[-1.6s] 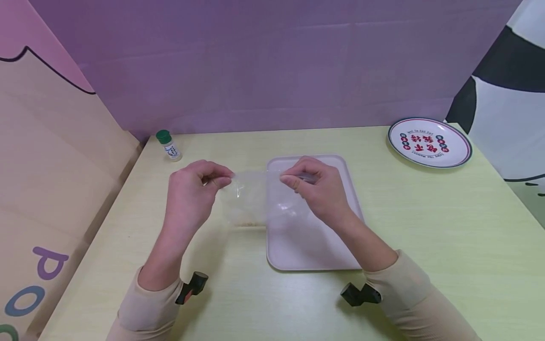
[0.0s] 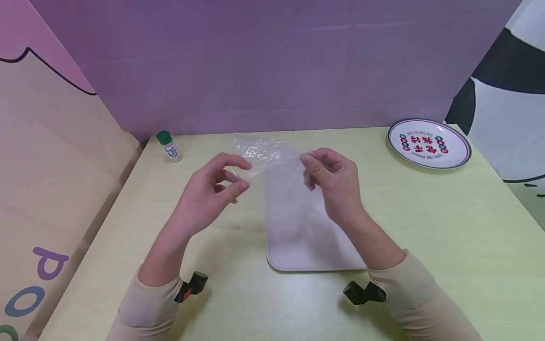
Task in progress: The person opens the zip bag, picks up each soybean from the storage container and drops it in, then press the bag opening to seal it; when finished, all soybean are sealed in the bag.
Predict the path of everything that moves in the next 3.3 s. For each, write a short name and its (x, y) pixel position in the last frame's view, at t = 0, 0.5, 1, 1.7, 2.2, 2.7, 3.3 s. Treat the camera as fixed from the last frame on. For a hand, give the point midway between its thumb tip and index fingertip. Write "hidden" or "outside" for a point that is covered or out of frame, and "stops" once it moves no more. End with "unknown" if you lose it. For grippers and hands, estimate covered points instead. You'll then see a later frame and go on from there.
clear zip bag with soybeans: (264, 184) (266, 181) (265, 175) (233, 207) (230, 213) stops
left hand: (261, 177) (261, 186) (241, 165) (227, 172) (226, 188) (223, 195) (226, 195)
right hand: (310, 160) (315, 156) (332, 139) (331, 141) (330, 142) (328, 143) (326, 145)

